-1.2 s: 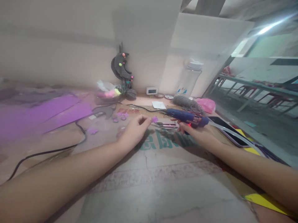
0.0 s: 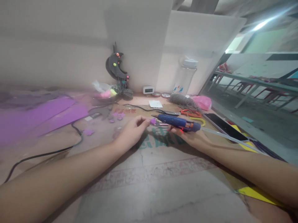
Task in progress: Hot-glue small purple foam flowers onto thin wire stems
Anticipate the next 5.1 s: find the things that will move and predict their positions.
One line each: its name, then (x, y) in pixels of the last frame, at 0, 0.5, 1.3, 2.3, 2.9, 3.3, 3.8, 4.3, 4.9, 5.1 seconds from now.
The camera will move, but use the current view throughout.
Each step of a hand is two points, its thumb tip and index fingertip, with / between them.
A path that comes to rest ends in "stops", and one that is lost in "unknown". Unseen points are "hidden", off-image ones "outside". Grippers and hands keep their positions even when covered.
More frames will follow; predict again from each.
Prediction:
blue hot glue gun: (178, 123) (177, 123) (177, 124) (176, 123) (177, 123) (177, 123) (180, 121) (172, 107) (167, 98) (165, 97)
small purple foam flower: (153, 121) (151, 120) (151, 119) (150, 118) (150, 119) (150, 119) (148, 116) (153, 121) (150, 119) (145, 113)
left hand: (151, 120)/(150, 125) (150, 118)/(147, 124) (151, 118)/(148, 124) (149, 117)/(146, 123) (149, 117)/(146, 124) (150, 118)/(147, 124) (146, 115)/(144, 122) (152, 120)/(150, 126) (148, 116)/(146, 123) (143, 112)/(142, 119)

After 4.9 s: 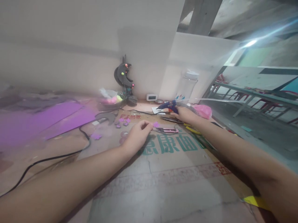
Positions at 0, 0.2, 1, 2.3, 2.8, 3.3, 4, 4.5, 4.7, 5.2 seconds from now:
small purple foam flower: (156, 125) (151, 120) (154, 122) (159, 128) (164, 135) (164, 134) (162, 130) (161, 131) (155, 123) (158, 127)
left hand: (154, 123)/(151, 129) (149, 119)/(147, 125) (151, 121)/(150, 126) (160, 126)/(158, 130) (163, 133)/(159, 138) (163, 132)/(158, 138) (161, 129)/(158, 134) (160, 128)/(157, 132) (153, 122)/(151, 127) (156, 125)/(154, 130)
right hand: (170, 113)/(173, 110) (169, 116)/(171, 112) (166, 124)/(163, 121) (167, 130)/(163, 126) (166, 130)/(163, 127) (164, 133)/(160, 123) (162, 137)/(157, 124) (164, 131)/(162, 133) (164, 128)/(163, 131) (164, 130)/(162, 133)

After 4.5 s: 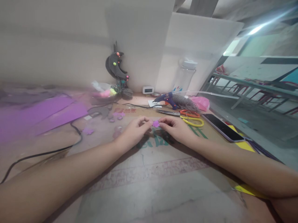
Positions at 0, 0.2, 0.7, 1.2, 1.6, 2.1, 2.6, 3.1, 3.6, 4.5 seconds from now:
small purple foam flower: (156, 124) (149, 116) (153, 120) (156, 121) (155, 119) (156, 121) (157, 121) (155, 125) stops
left hand: (154, 121)/(151, 126) (147, 116)/(145, 120) (150, 118)/(149, 123) (154, 121)/(151, 127) (153, 121)/(152, 126) (156, 123)/(153, 128) (156, 126)/(154, 118) (158, 131)/(158, 120) (159, 130)/(160, 124) (153, 126)/(155, 125)

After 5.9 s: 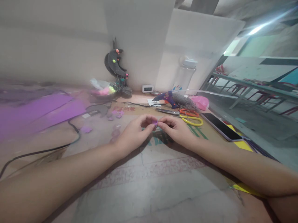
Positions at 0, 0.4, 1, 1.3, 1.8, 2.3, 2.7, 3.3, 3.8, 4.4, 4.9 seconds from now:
small purple foam flower: (155, 124) (155, 123) (155, 125) (153, 123) (154, 125) (155, 125) (153, 134) (155, 124) (156, 124) (156, 125) (157, 127)
thin dark wire stem: hidden (158, 125) (156, 120) (154, 118) (155, 120) (156, 120) (157, 127) (156, 130) (157, 130) (157, 132) (155, 135)
left hand: (155, 125)/(157, 121) (155, 125)/(155, 118) (156, 125)/(154, 118) (154, 124)/(152, 116) (155, 126)/(155, 118) (153, 123)/(155, 118) (154, 127)/(156, 126) (153, 121)/(152, 122) (156, 125)/(155, 128) (157, 126)/(157, 132) (157, 126)/(157, 132)
right hand: (158, 124)/(158, 127) (161, 121)/(159, 122) (162, 120)/(166, 121) (157, 123)/(157, 128) (156, 124)/(156, 129) (157, 123)/(157, 128) (155, 132)/(156, 136) (158, 123)/(159, 127) stops

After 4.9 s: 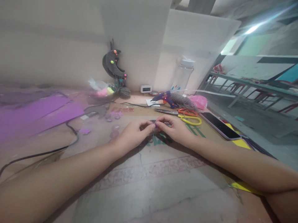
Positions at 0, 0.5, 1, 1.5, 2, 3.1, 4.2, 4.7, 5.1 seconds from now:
blue hot glue gun: (164, 97) (164, 97) (164, 97) (164, 97) (164, 97) (164, 97) (165, 98) (181, 112) (178, 117)
small purple foam flower: (155, 127) (155, 125) (155, 127) (155, 129) (155, 130) (153, 121) (153, 122) (150, 119) (149, 118)
left hand: (156, 126)/(155, 133) (155, 125)/(154, 132) (154, 123)/(153, 130) (155, 127)/(154, 132) (154, 125)/(152, 134) (150, 120)/(151, 125) (151, 121)/(151, 124) (147, 118)/(146, 123) (146, 117)/(145, 121)
right hand: (156, 123)/(157, 126) (156, 123)/(156, 127) (156, 124)/(157, 128) (156, 124)/(157, 129) (156, 124)/(157, 129) (157, 120)/(154, 118) (163, 104)/(165, 102) (173, 117)/(173, 120) unknown

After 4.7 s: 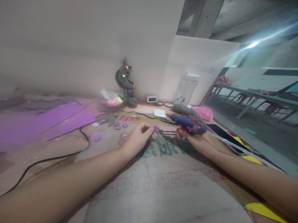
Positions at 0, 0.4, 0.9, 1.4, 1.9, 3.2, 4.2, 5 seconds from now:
blue hot glue gun: (187, 123) (185, 129) (182, 136) (181, 136) (181, 135) (182, 106) (169, 107) (169, 107)

